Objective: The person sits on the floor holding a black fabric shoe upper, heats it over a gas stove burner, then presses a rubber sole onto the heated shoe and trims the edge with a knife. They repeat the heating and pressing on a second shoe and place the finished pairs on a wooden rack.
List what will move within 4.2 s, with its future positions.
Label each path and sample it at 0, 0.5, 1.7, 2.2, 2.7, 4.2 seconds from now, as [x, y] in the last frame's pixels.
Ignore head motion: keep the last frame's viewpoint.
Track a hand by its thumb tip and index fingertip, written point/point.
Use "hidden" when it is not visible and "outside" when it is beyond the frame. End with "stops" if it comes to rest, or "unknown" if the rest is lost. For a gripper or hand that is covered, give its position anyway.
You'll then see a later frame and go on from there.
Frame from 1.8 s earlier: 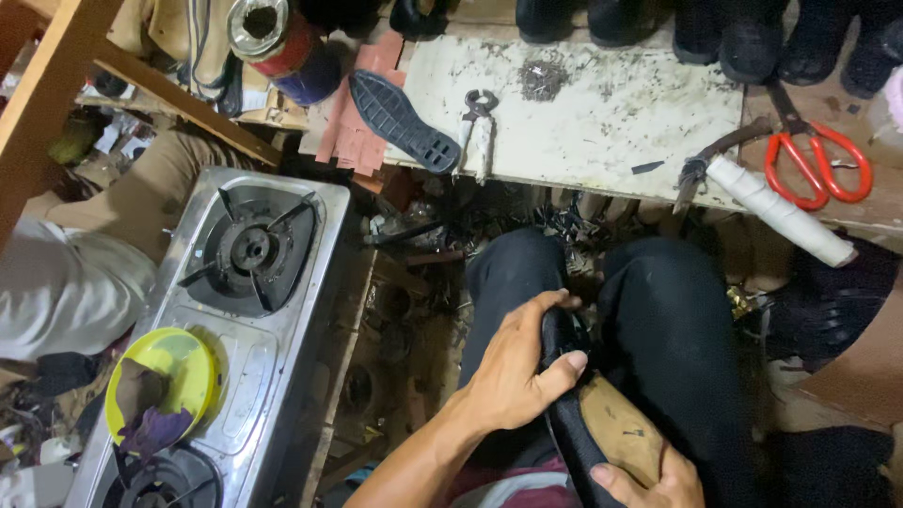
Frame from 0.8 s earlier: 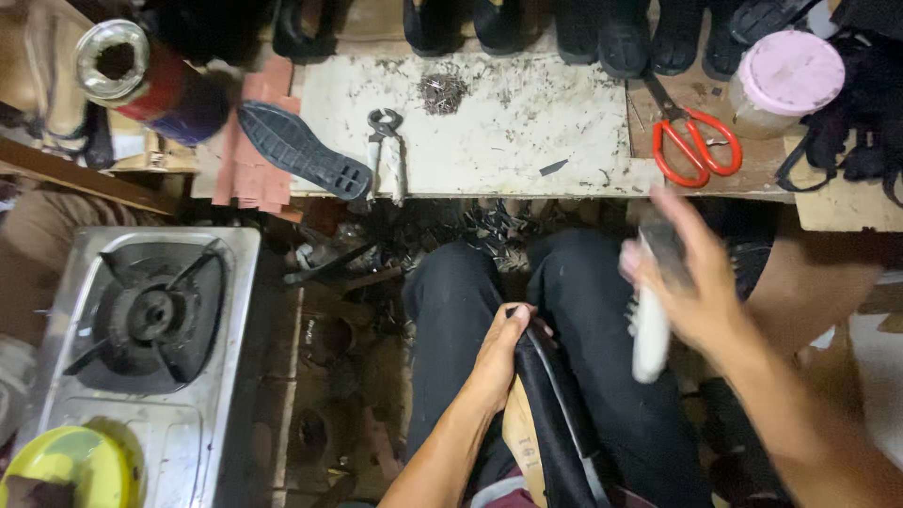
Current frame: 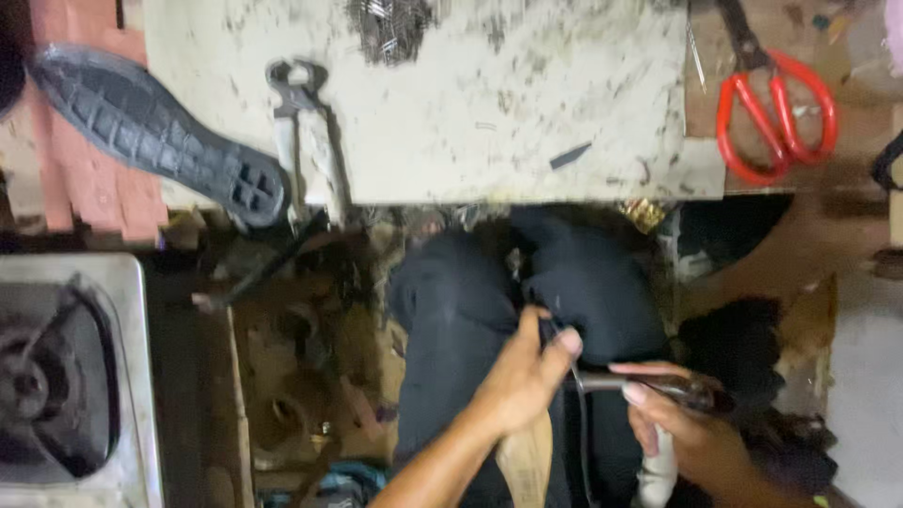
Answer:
black shoe on wooden last: [550, 430] [551, 426] outside [571, 437] [532, 390] [546, 453]
hammer with white-wrapped handle: [660, 421] [658, 376] outside outside outside outside
left hand: [575, 340]/[553, 320] [595, 394]/[548, 329] outside [560, 471]/[609, 461] [519, 397]/[557, 396] [517, 413]/[522, 334]
right hand: [629, 389]/[612, 373] [602, 350]/[596, 336] outside/[703, 506] outside outside/[613, 503] [661, 483]/[637, 453]

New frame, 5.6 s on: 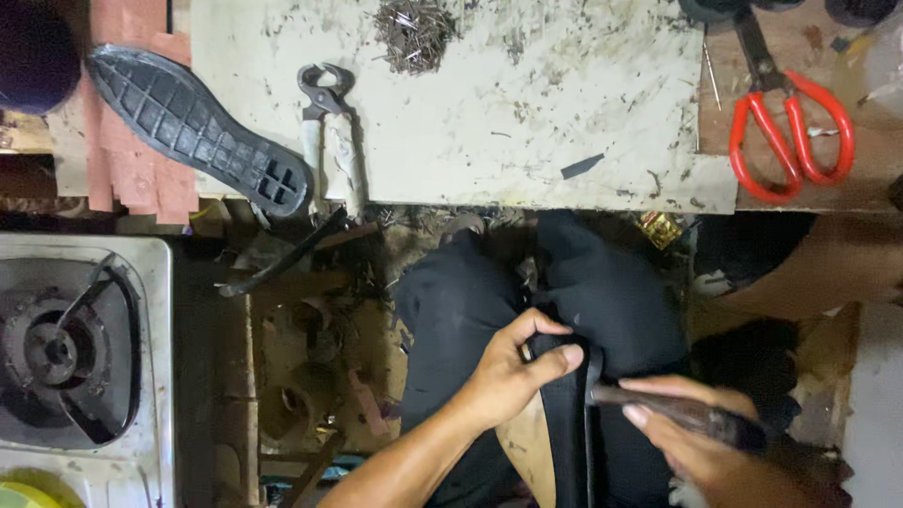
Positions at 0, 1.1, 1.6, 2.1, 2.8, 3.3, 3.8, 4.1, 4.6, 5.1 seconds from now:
black shoe on wooden last: [557, 430] [565, 444] outside outside [546, 410] [547, 404] [550, 393] [544, 395] [545, 428] [548, 343]
hammer with white-wrapped handle: [703, 437] [732, 472] outside outside outside [685, 481] [674, 467] [639, 412] [635, 438] outside
left hand: [573, 357]/[566, 345] [582, 479]/[571, 396] outside outside [537, 437]/[552, 413] [544, 442]/[548, 405] [545, 434]/[554, 402] [535, 429]/[545, 401] [492, 497]/[463, 395] [465, 334]/[466, 307]
right hand: [632, 419]/[621, 390] [663, 453]/[647, 406] outside outside outside/[627, 494] [623, 468]/[617, 452] [608, 442]/[603, 425] [598, 370]/[592, 378] [606, 475]/[624, 419] outside

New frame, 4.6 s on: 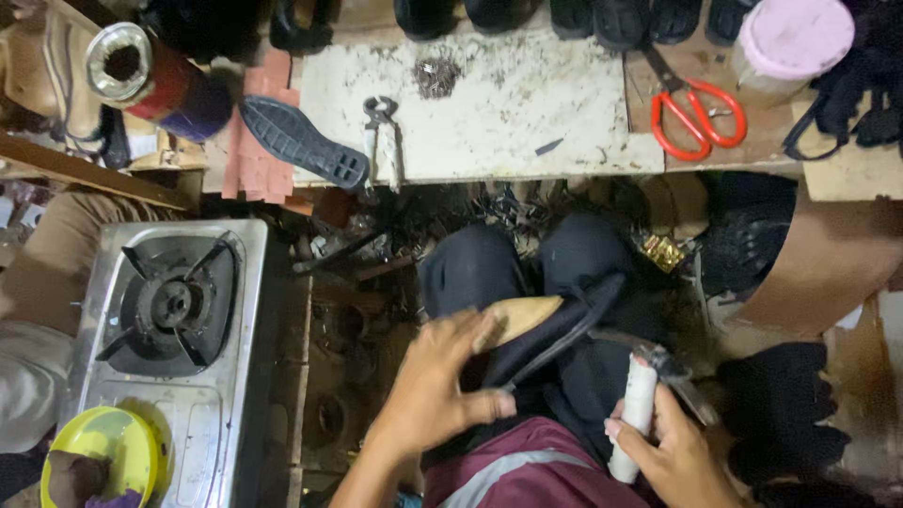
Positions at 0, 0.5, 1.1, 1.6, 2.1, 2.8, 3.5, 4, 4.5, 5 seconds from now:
black shoe on wooden last: [539, 336] [542, 282] [541, 282] [555, 280] [560, 279] [558, 283] [534, 270] [537, 274] [542, 273] [546, 283]
hammer with white-wrapped handle: [639, 395] [710, 446] [639, 351] [743, 346] [836, 427] [807, 363] [630, 299] [653, 322] [670, 408] [613, 354]
left hand: [498, 396]/[473, 313] [474, 274]/[477, 263] [481, 271]/[480, 256] [537, 316]/[530, 240] [538, 325]/[533, 245] [534, 323]/[530, 249] [499, 305]/[471, 237] [500, 311]/[466, 243] [496, 314]/[461, 256] [506, 329]/[466, 269]
right hand: [615, 429]/[629, 382] [757, 449]/[735, 374] [601, 366]/[608, 339] [694, 385]/[693, 356] [779, 450]/[745, 411] [748, 386]/[758, 344] [635, 351]/[645, 311] [631, 355]/[631, 312] [564, 380]/[560, 356] [559, 362]/[565, 359]

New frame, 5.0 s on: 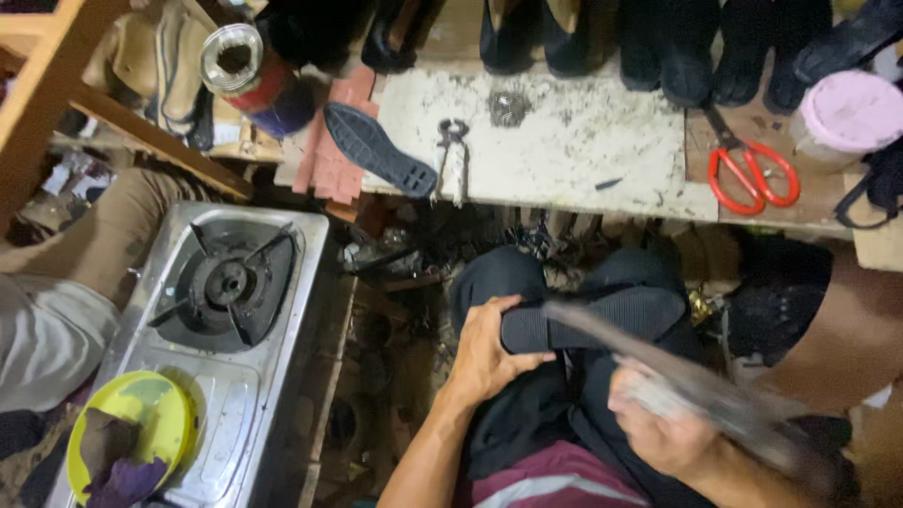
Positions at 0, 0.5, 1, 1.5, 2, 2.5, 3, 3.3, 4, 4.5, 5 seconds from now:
black shoe on wooden last: [593, 322] [577, 319] [567, 329] [557, 393] [582, 406] [583, 387] [590, 382] [592, 382] [594, 380] [593, 389] [588, 387]
hammer with white-wrapped handle: [674, 395] [628, 315] [650, 170] [654, 178] [654, 178] [654, 178] [654, 180] [714, 349] [681, 358] [705, 374] [703, 365]
left hand: [546, 361]/[515, 297] [545, 353]/[510, 287] [527, 344]/[518, 307] [538, 367]/[532, 312] [586, 382]/[571, 328] [576, 331]/[579, 305] [590, 312]/[597, 306] [595, 317]/[600, 313] [606, 329]/[600, 327] stops
right hand: [613, 397]/[617, 395] [622, 357]/[623, 351] [662, 210]/[671, 167] [590, 303]/[587, 280] [596, 362]/[586, 328] [638, 270]/[644, 239] [648, 198]/[655, 155] [661, 354]/[651, 325] [635, 361]/[623, 340] [646, 372]/[638, 346] [643, 364]/[634, 341]

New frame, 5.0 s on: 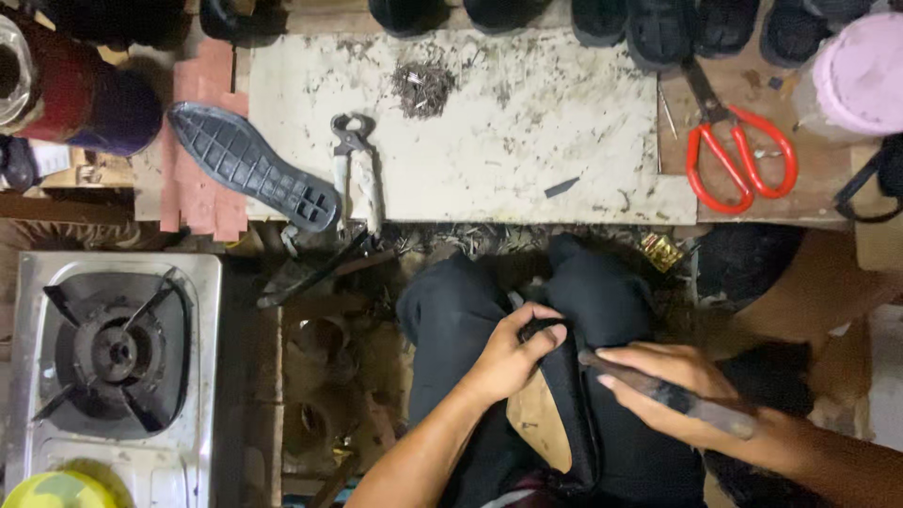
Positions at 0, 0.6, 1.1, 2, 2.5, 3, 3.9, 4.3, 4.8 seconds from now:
black shoe on wooden last: [552, 402] [555, 404] outside [576, 490] [548, 441] [549, 441] [552, 431] [558, 435] [559, 424]
hammer with white-wrapped handle: [674, 398] [680, 463] [705, 475] [723, 473] [723, 473] [723, 473] [682, 473] [710, 435] [681, 449]
left hand: [562, 332]/[560, 324] [528, 320]/[556, 312] outside/[584, 489] outside/[588, 419] [530, 390]/[543, 350] [534, 386]/[546, 347] [554, 339]/[561, 327] [564, 343]/[566, 331] [571, 356]/[568, 348]
right hand: [608, 387]/[598, 359] [617, 415]/[605, 368] [642, 499]/[632, 440] [621, 481]/[608, 439] [577, 419]/[579, 385] [580, 417]/[582, 386] [669, 493]/[628, 436] [643, 417]/[640, 376] [637, 433]/[616, 386]

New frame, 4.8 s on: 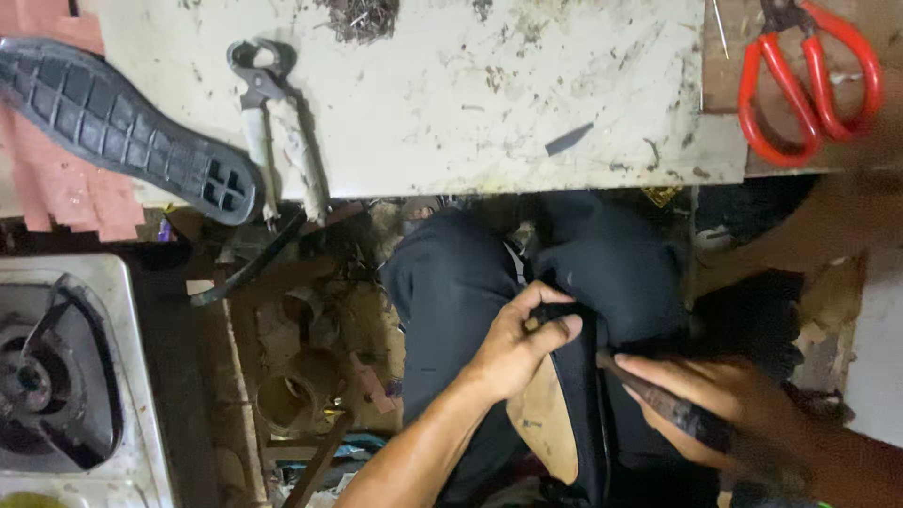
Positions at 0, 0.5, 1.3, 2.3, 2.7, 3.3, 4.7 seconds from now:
black shoe on wooden last: [562, 402] [566, 406] [559, 396] [537, 454] [543, 475] [532, 445] [536, 371]
hammer with white-wrapped handle: [698, 426] [737, 403] [738, 369] [725, 125] stops
left hand: [573, 326]/[568, 314] [579, 325]/[582, 311] [570, 313]/[575, 296] [497, 386]/[506, 347] [506, 401]/[510, 358] [412, 371]/[437, 316] [540, 431]/[538, 362]
right hand: [646, 405]/[624, 356] [650, 394]/[644, 353] [652, 372]/[642, 333] [571, 411]/[558, 361] [569, 428]/[570, 383] outside/[623, 464] [585, 426]/[582, 384]

